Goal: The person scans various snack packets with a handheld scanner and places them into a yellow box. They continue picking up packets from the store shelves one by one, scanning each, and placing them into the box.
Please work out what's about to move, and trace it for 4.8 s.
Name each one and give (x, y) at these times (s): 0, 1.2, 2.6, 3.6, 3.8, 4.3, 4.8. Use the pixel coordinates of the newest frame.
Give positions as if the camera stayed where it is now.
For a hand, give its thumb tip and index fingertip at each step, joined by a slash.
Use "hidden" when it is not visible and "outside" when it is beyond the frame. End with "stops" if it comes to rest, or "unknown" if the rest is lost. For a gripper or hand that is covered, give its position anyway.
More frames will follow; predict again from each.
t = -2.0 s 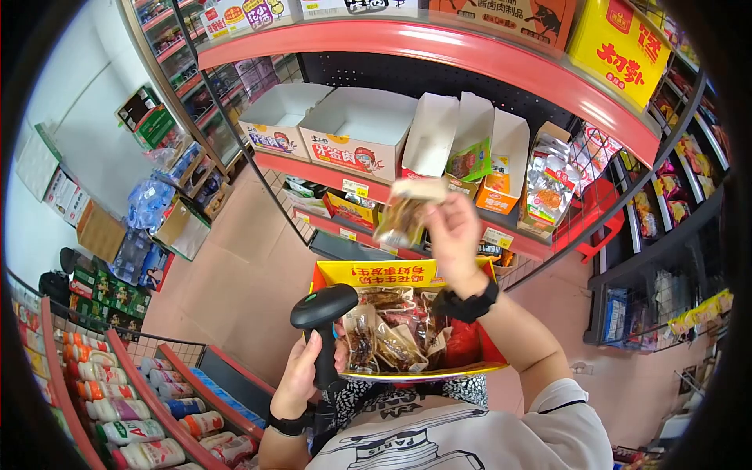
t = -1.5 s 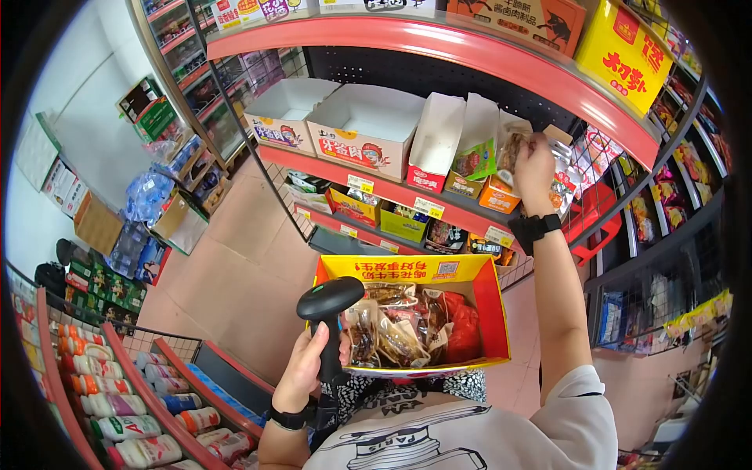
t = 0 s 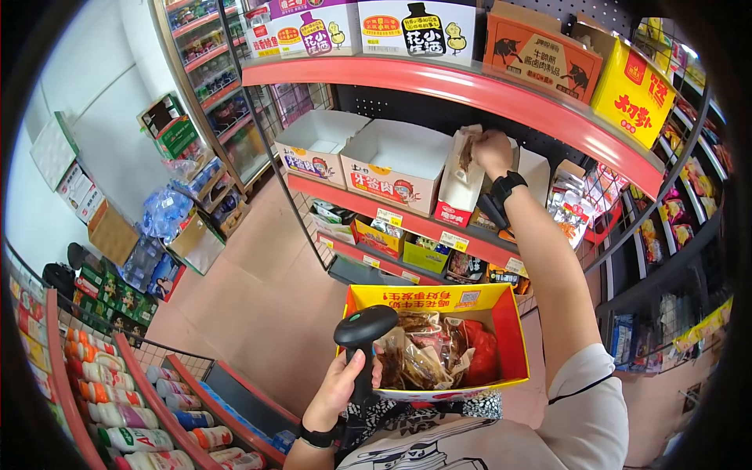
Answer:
black handheld barcode scanner: (364, 334) (360, 332) (317, 376) (335, 375) (341, 377) (354, 376) (353, 369)
yellow cardboard box with red lining: (436, 340) (439, 340) (419, 364) (423, 361) (423, 359) (426, 359) (431, 352)
clear and beige meat snack packet: (468, 154) (460, 184) stops
clear and beige meat snack packet: hidden hidden (385, 359) (380, 304) (381, 297) (381, 298) (383, 283)
left hand: (359, 350)/(379, 352) (355, 350)/(377, 349) (315, 392)/(338, 385) (342, 392)/(351, 388) (349, 394)/(356, 393) (361, 395)/(367, 396) (356, 385)/(366, 388)
right hand: (477, 138)/(481, 140) (458, 149)/(457, 148) (397, 371)/(394, 355) (389, 289)/(386, 285) (394, 281)/(390, 276) (395, 283)/(390, 275) (401, 271)/(399, 263)

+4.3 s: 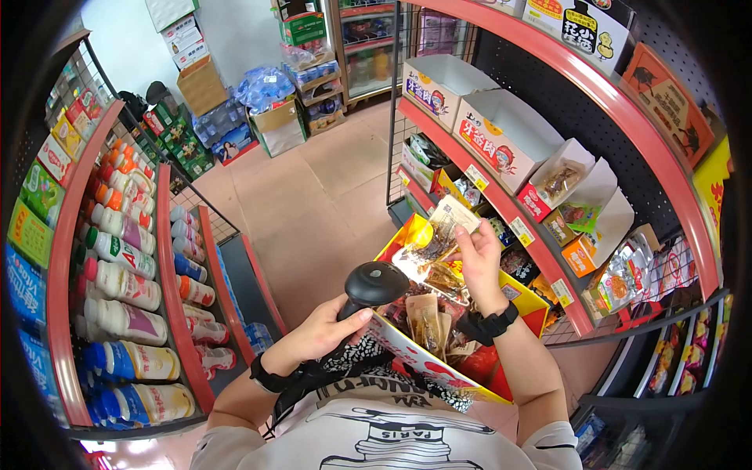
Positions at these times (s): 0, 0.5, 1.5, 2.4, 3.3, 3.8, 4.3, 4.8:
black handheld barcode scanner: (374, 289) (377, 281) (379, 287) (383, 286) (386, 292) (393, 298) (392, 292) (389, 292)
clear and beige meat snack packet: (436, 239) (446, 225) (559, 177) (565, 175) (565, 175) (565, 175) (565, 175) hidden
clear and beige meat snack packet: hidden hidden hidden (427, 316) (456, 249) (457, 250) (513, 208) (569, 171)
left hand: (369, 310)/(372, 317) (370, 298)/(375, 309) (374, 308)/(378, 311) (377, 307)/(381, 310) (380, 315)/(383, 318) (384, 321)/(385, 324) (385, 313)/(389, 316) (380, 312)/(384, 318)
right hand: (459, 227)/(458, 219) (471, 220)/(472, 213) (568, 156)/(580, 150) (414, 287)/(426, 283) (479, 228)/(483, 231) (478, 229)/(482, 230) (544, 204)/(548, 198) (589, 152)/(599, 154)

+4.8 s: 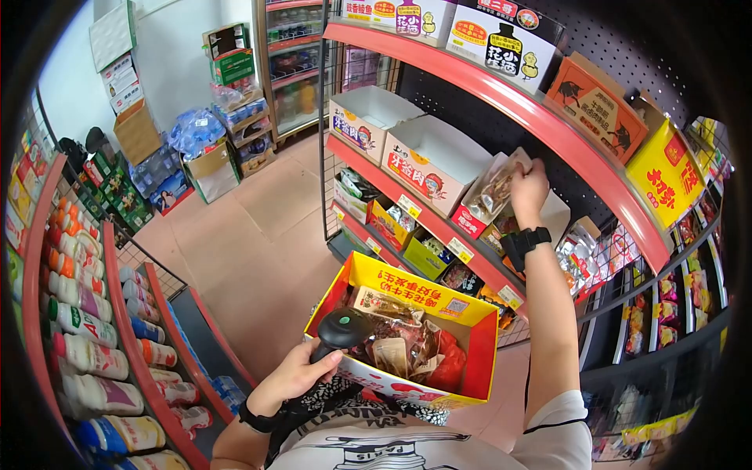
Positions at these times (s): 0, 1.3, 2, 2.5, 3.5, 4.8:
clear and beige meat snack packet: (389, 308) (389, 313) (395, 272) (392, 275) (392, 277) (491, 190)
left hand: (339, 353)/(343, 356) (341, 355)/(340, 363) (336, 350)/(340, 354) (345, 356)/(346, 360) (346, 350)/(350, 350) (341, 343)/(345, 341)
right hand: (517, 165)/(527, 165) (384, 303)/(390, 303) (409, 260)/(401, 253) (405, 263)/(397, 256) (404, 264)/(396, 257) (498, 184)/(510, 178)

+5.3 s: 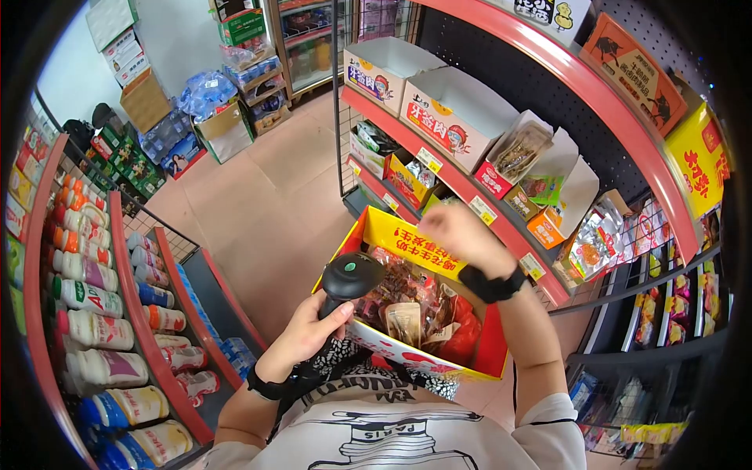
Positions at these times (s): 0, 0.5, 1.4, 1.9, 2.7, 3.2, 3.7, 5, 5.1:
clear and beige meat snack packet: (403, 323) (403, 317) (398, 256) (400, 254) (400, 269) (406, 273) (402, 289) (407, 240) (408, 238)
right hand: (422, 230)/(427, 227) (389, 299)/(399, 288) (407, 236)/(404, 231) (408, 239)/(405, 234) (417, 259)/(425, 261) (412, 255)/(414, 253) (423, 292)/(419, 286) (404, 260)/(399, 238) (406, 255)/(400, 235)

